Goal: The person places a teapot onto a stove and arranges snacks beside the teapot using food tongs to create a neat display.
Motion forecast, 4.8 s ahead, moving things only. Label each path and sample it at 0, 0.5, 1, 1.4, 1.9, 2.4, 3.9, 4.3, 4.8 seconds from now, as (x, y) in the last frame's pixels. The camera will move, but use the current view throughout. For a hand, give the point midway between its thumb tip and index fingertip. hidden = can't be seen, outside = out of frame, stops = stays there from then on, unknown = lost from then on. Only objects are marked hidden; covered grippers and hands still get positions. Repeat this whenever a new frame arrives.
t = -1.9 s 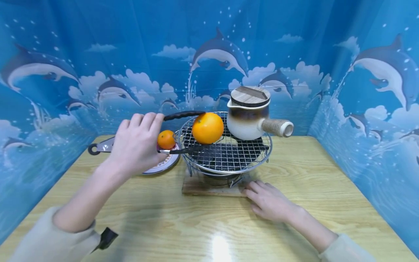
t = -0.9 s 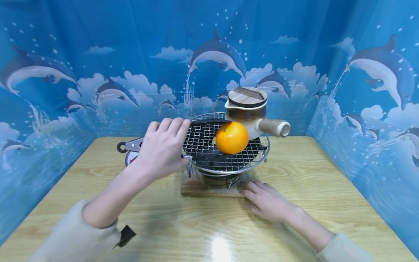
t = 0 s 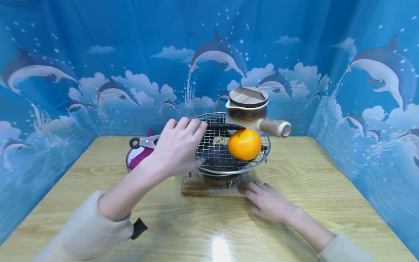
metal tongs with black tips: (200, 160) (204, 160) (206, 161) (206, 162) (205, 163) (201, 165) (149, 145) (137, 143) (131, 148)
left hand: (203, 144) (207, 144) (208, 145) (208, 146) (208, 147) (204, 148) (144, 130) (131, 130) (125, 136)

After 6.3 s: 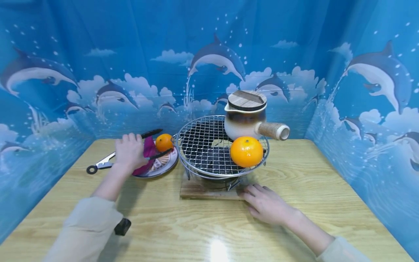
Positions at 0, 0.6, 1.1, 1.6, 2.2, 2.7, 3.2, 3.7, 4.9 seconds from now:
orange: (165, 143) (165, 143) (165, 143) (165, 143) (165, 143) (163, 140) (161, 135) (157, 135) (155, 129)
left hand: (141, 149) (142, 150) (145, 149) (144, 149) (145, 150) (145, 151) (140, 149) (134, 148) (123, 143)

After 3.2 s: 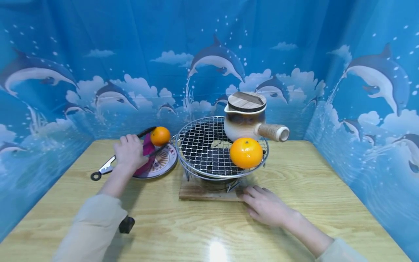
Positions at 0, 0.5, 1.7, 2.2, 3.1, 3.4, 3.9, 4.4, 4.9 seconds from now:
metal tongs with black tips: (132, 154) (126, 155) (127, 154) (131, 150) (140, 150) (149, 155) (157, 163) (164, 170) (166, 172)
orange: (160, 136) (157, 135) (154, 129) (161, 126) (176, 121) (190, 127) (203, 138) (212, 150) (213, 153)
left hand: (139, 150) (133, 148) (122, 144) (124, 139) (135, 136) (145, 140) (156, 146) (166, 151) (169, 153)

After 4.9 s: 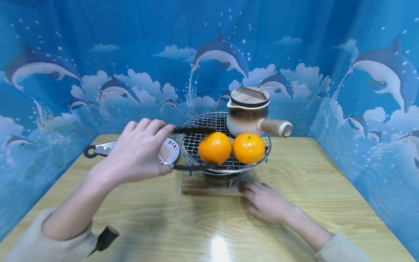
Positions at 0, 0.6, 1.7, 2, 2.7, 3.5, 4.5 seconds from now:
metal tongs with black tips: (169, 166) (171, 165) (166, 163) (168, 163) (168, 165) (150, 152) (137, 151)
left hand: (171, 147) (174, 146) (171, 145) (172, 145) (171, 148) (150, 137) (132, 139)

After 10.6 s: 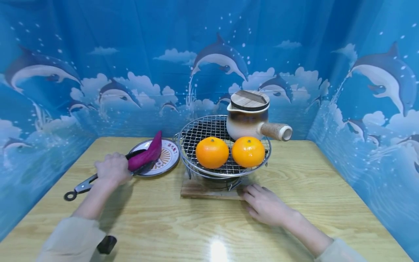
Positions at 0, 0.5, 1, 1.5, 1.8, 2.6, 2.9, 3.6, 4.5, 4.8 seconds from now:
metal tongs with black tips: (128, 172) (126, 168) (124, 163) (128, 157) (132, 154) (143, 150) (147, 149) (163, 148) (169, 146) (169, 146)
purple sweet potato: (150, 154) (147, 146) (147, 139) (153, 130) (159, 128) (176, 123) (181, 124) (199, 127) (204, 128) (204, 128)
left hand: (125, 170) (122, 164) (120, 158) (125, 150) (129, 147) (141, 140) (147, 139) (162, 141) (169, 140) (170, 139)

